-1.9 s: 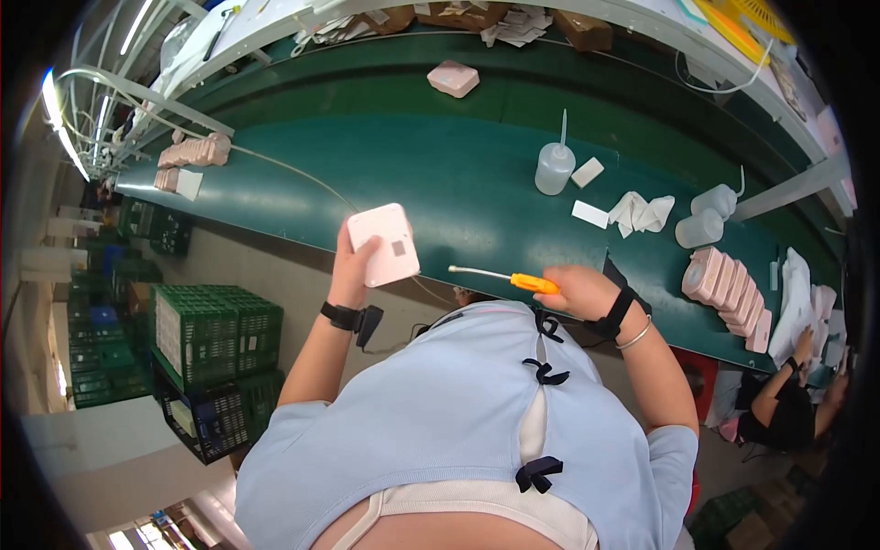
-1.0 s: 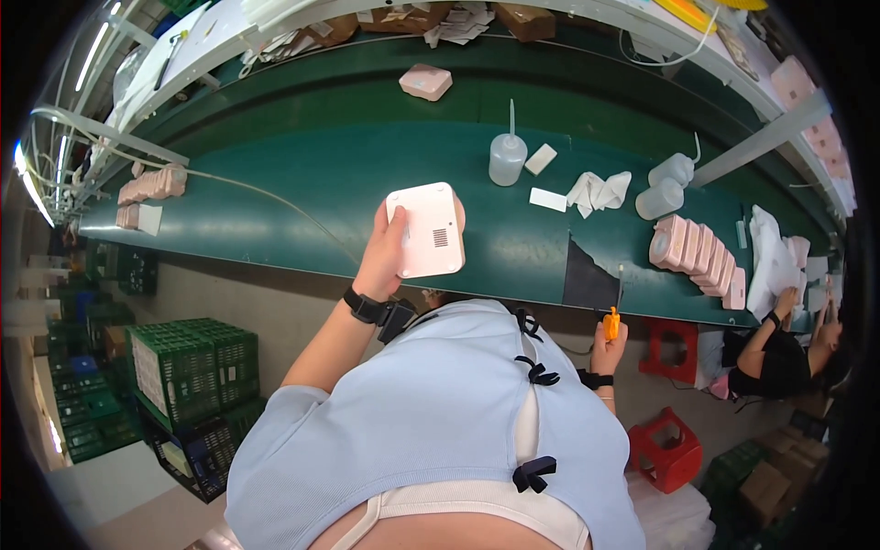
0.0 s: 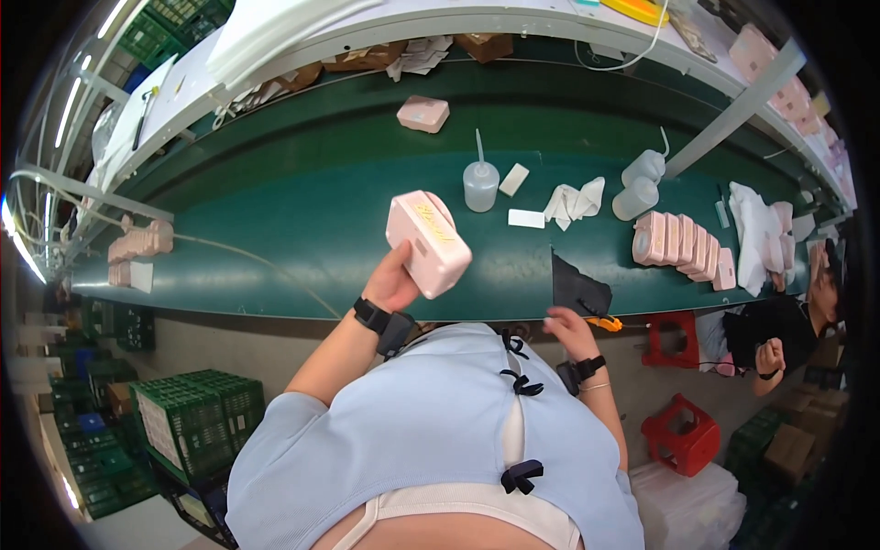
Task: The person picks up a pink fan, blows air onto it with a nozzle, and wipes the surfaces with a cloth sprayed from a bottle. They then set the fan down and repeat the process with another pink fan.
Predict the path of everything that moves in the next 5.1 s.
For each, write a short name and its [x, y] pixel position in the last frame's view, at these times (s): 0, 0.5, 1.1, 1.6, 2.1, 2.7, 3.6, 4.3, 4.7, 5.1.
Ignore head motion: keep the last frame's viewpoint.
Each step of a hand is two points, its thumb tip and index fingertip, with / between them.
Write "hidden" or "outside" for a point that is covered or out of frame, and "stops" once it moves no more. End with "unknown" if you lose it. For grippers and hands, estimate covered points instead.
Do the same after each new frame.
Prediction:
pink fan: [428, 243] [527, 235] [634, 450] [678, 347] [738, 223] [698, 209] [714, 218] stops
pink fan: [422, 114] [422, 114] [471, 117] [371, 167] [449, 321] [427, 350] [415, 285] [335, 340] [349, 403] [342, 396]
orange air nozzle gun: [606, 323] [606, 323] [606, 323] [606, 323] [606, 323] [606, 323] [598, 326] [446, 357] [442, 362] [439, 363]
white wiping cloth: [563, 338] [540, 307] [574, 494] [646, 392] hidden hidden [580, 346] hidden hidden hidden
left hand: [403, 236]/[432, 223] [443, 207]/[451, 170] [450, 139]/[472, 101] [354, 164]/[368, 159] [407, 331]/[425, 299] [386, 364]/[397, 336] [401, 291]/[405, 271] [346, 341]/[315, 313] [353, 386]/[350, 345] [343, 376]/[334, 360]
right hand: [547, 325]/[549, 311] [540, 275]/[554, 247] [611, 488]/[620, 477] [669, 368]/[680, 363] [733, 234]/[739, 236] [697, 217]/[705, 220] [591, 320]/[584, 320] [466, 357]/[478, 341] [463, 358]/[472, 340] [462, 363]/[470, 343]

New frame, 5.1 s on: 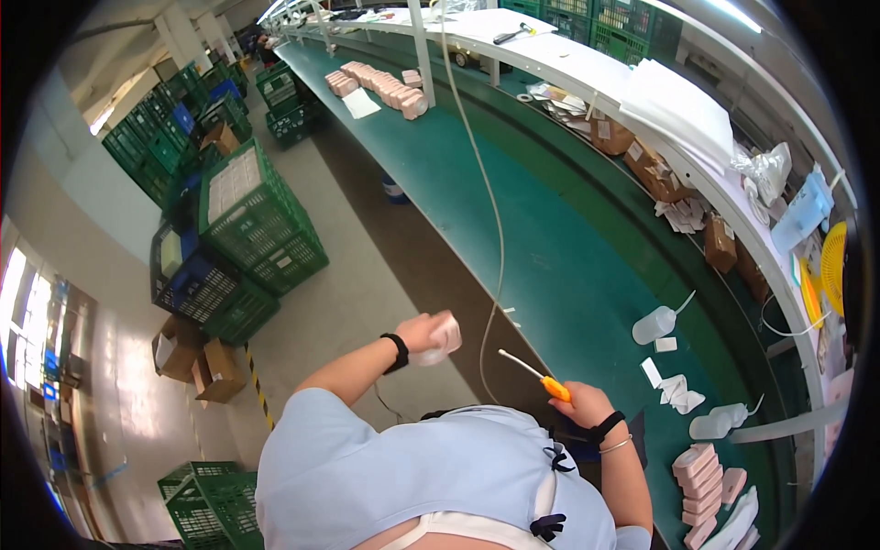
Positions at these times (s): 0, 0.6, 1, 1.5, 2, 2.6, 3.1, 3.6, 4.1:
pink fan: [439, 340] [445, 324] [453, 323] [517, 331] [533, 338] [580, 408] [628, 478] [705, 504] [730, 461]
orange air nozzle gun: [554, 388] [547, 400] [572, 425] [629, 480] [621, 479] stops
white wiping cloth: hidden hidden hidden [595, 485] [579, 488] hidden hidden [665, 541] [718, 482]
left hand: [446, 330]/[447, 315] [442, 318]/[464, 330] [442, 310]/[464, 317] [527, 340]/[556, 354] [542, 345]/[570, 367] [573, 415]/[610, 391] [622, 479]/[666, 469] [674, 464]/[682, 451] [608, 438]/[607, 429]
right hand: [551, 407]/[565, 401] [545, 417]/[557, 414] [557, 443]/[564, 439] [624, 467]/[621, 472] [601, 473]/[596, 472] [592, 466]/[609, 452] [610, 499]/[635, 485] [703, 523]/[694, 513] [739, 470]/[738, 466]

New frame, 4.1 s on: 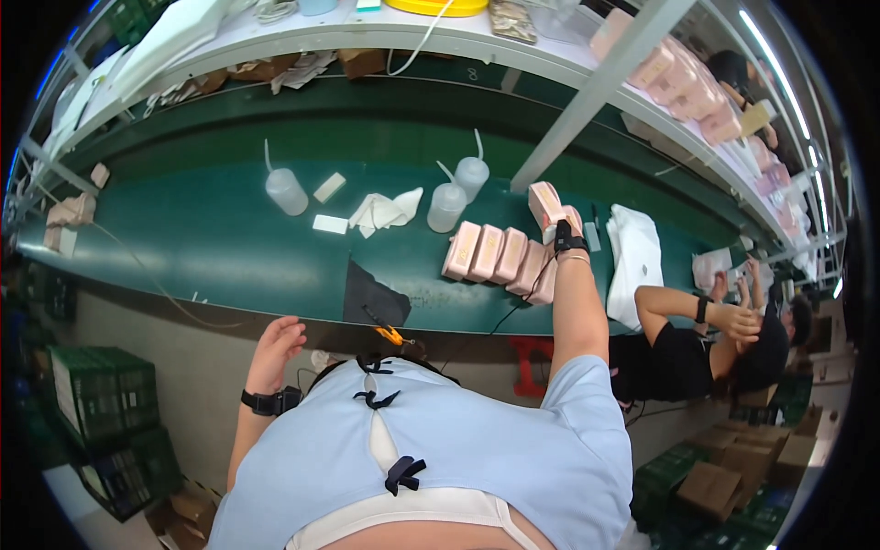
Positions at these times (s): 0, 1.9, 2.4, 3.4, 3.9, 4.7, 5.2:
white wiping cloth: [550, 234] [330, 313] [297, 299] [374, 297] [345, 247] [343, 240] [356, 240]
translucent squeeze bottle: [286, 191] [286, 191] [286, 191] [291, 201] [249, 289] [247, 293] [259, 293]
left hand: [294, 329]/[297, 319] [308, 310]/[313, 294] [292, 297]/[303, 287] [299, 217]/[292, 180] [258, 305]/[284, 276] [260, 307]/[276, 281] [269, 312]/[287, 280]
right hand: [564, 207]/[560, 203] [359, 326]/[400, 308] [320, 302]/[328, 284] [387, 290]/[393, 278] [341, 251]/[353, 227] [335, 248]/[349, 224] [352, 251]/[363, 224]

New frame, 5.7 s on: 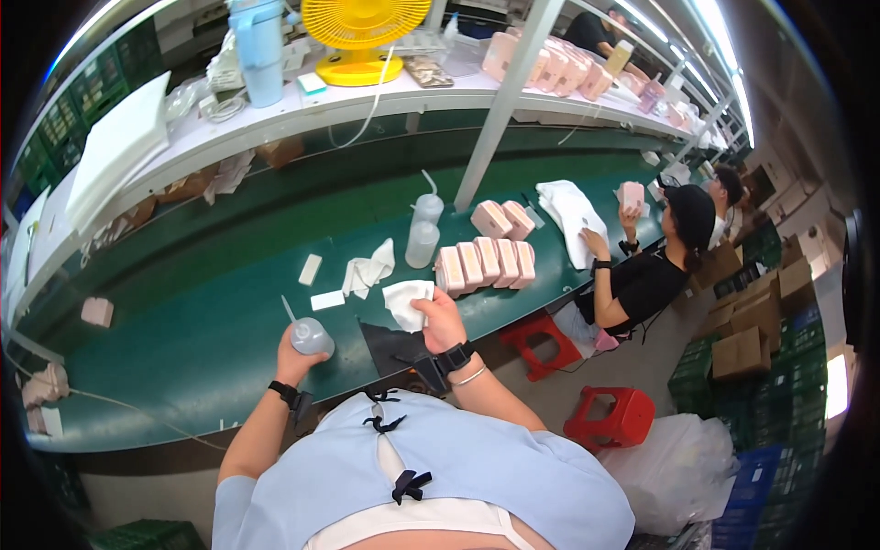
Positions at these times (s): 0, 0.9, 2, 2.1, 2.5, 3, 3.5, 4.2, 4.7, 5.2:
pink fan: [103, 313] [103, 313] [103, 313] [103, 313] [133, 298] [150, 313] [188, 361] stops
pink fan: [89, 309] [89, 309] [89, 309] [89, 309] [89, 309] [89, 309] [89, 309] [134, 280] [135, 327] [299, 350]
white wiping cloth: [407, 302] [442, 300] [518, 385] [519, 416] hidden hidden hidden [458, 502] [329, 341] [338, 282]
translucent squeeze bottle: [311, 340] [308, 308] [288, 306] stops
left hand: [326, 357]/[306, 324] [327, 323]/[294, 300] [159, 316]/[139, 316] [154, 307]/[134, 310] [148, 297]/[143, 313] [168, 331]/[157, 325] [179, 345]/[169, 340] [143, 288]/[131, 279] [130, 351]/[140, 325] [247, 356]/[300, 317]
right hand: [413, 302]/[409, 286] [447, 296]/[442, 283] [531, 378]/[524, 369] [528, 403]/[518, 396] [486, 424]/[483, 436] [492, 417]/[490, 425] [498, 436]/[496, 442] [464, 493]/[470, 496] [329, 345]/[332, 335] [335, 297]/[340, 271]

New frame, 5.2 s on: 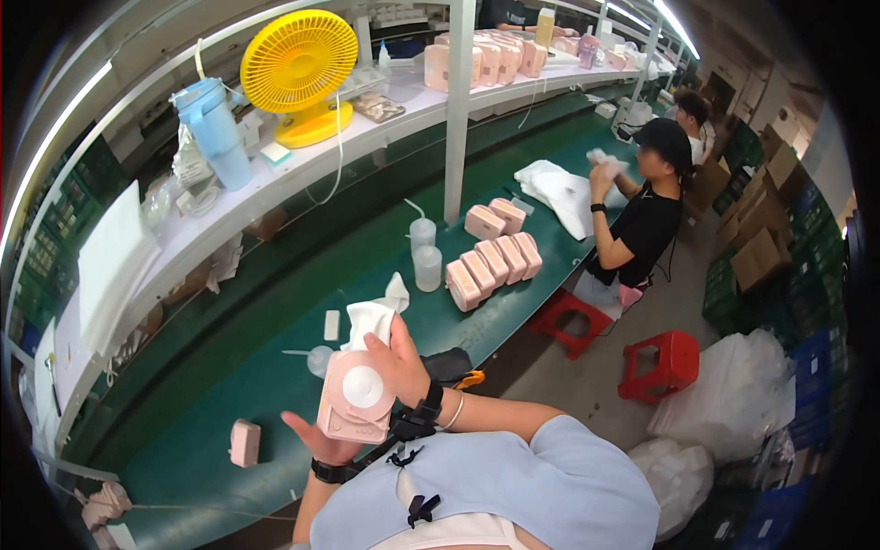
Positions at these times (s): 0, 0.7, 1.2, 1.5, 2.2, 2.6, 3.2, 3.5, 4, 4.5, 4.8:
pink fan: [357, 395] [345, 422] [307, 435] [299, 440] [322, 430] [298, 458] [302, 476] [284, 467] [295, 473] [285, 472] [297, 449]
white wiping cloth: [369, 324] [359, 372] [384, 387] [415, 376] [331, 394] [384, 383] [366, 413] [368, 383] [287, 403] [302, 402] [298, 449]
left hand: [305, 417]/[343, 366] [313, 415]/[348, 372] [290, 417]/[335, 378] [267, 429]/[317, 384] [283, 427]/[313, 388] [331, 461]/[296, 407] [321, 473]/[317, 427] [269, 436]/[302, 405] [308, 428]/[329, 407] [305, 424]/[327, 409] [302, 417]/[327, 398]
right hand: [370, 338]/[367, 314] [380, 415]/[365, 377] [389, 409]/[380, 393] [424, 362]/[415, 357] [355, 439]/[337, 417] [389, 411]/[375, 387] [376, 417]/[352, 403] [383, 368]/[360, 361] [336, 473]/[312, 424] [351, 481]/[326, 436] [356, 505]/[324, 477]

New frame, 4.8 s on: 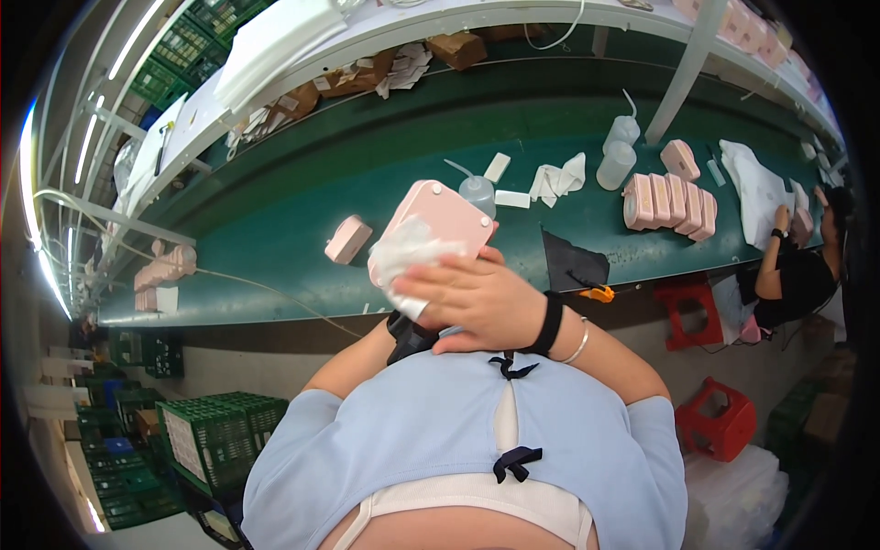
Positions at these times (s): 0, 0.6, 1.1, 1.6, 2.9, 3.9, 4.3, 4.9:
pink fan: [433, 236] [409, 257] [405, 288] [361, 312] [376, 317] [544, 246] [719, 254] [722, 227]
orange air nozzle gun: [598, 293] [598, 293] [598, 293] [470, 299] [574, 277] [616, 286] stops
white wiping cloth: [407, 260] [498, 237] [501, 252] stops
left hand: [427, 232]/[465, 224] [407, 258]/[428, 253] [387, 285]/[406, 282] [364, 326]/[348, 308] [379, 314]/[397, 309] [544, 244]/[543, 234] [584, 257]/[588, 251] [432, 299]/[434, 296]
right hand: [435, 347]/[420, 300] [517, 246]/[514, 233] [589, 293]/[591, 293] [485, 307]/[492, 299] [561, 283]/[565, 277] [561, 293]/[564, 255] [703, 266]/[727, 263] [707, 241]/[714, 232]

